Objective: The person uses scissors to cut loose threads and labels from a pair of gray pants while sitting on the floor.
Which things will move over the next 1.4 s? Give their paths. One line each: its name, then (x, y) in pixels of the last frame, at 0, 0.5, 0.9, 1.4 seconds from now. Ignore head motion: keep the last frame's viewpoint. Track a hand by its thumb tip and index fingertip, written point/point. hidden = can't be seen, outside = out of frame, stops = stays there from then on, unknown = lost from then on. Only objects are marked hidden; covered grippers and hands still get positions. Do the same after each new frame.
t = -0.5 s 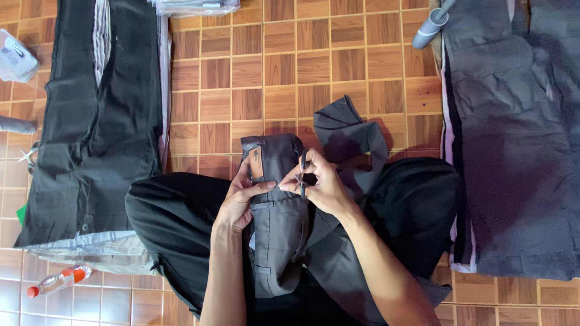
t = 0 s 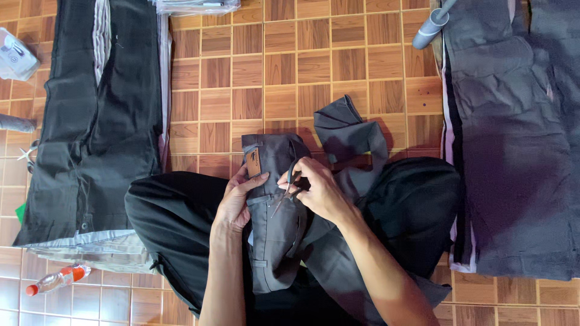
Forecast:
black-handled scissors: (287, 187) (311, 173) (276, 217) (290, 196)
left hand: (270, 178)/(261, 160) (262, 175)/(250, 168) (251, 220)/(255, 215) (148, 307)/(153, 307)
right hand: (281, 186)/(289, 179) (281, 180)/(304, 168) (256, 221)/(263, 211) (264, 196)/(286, 189)

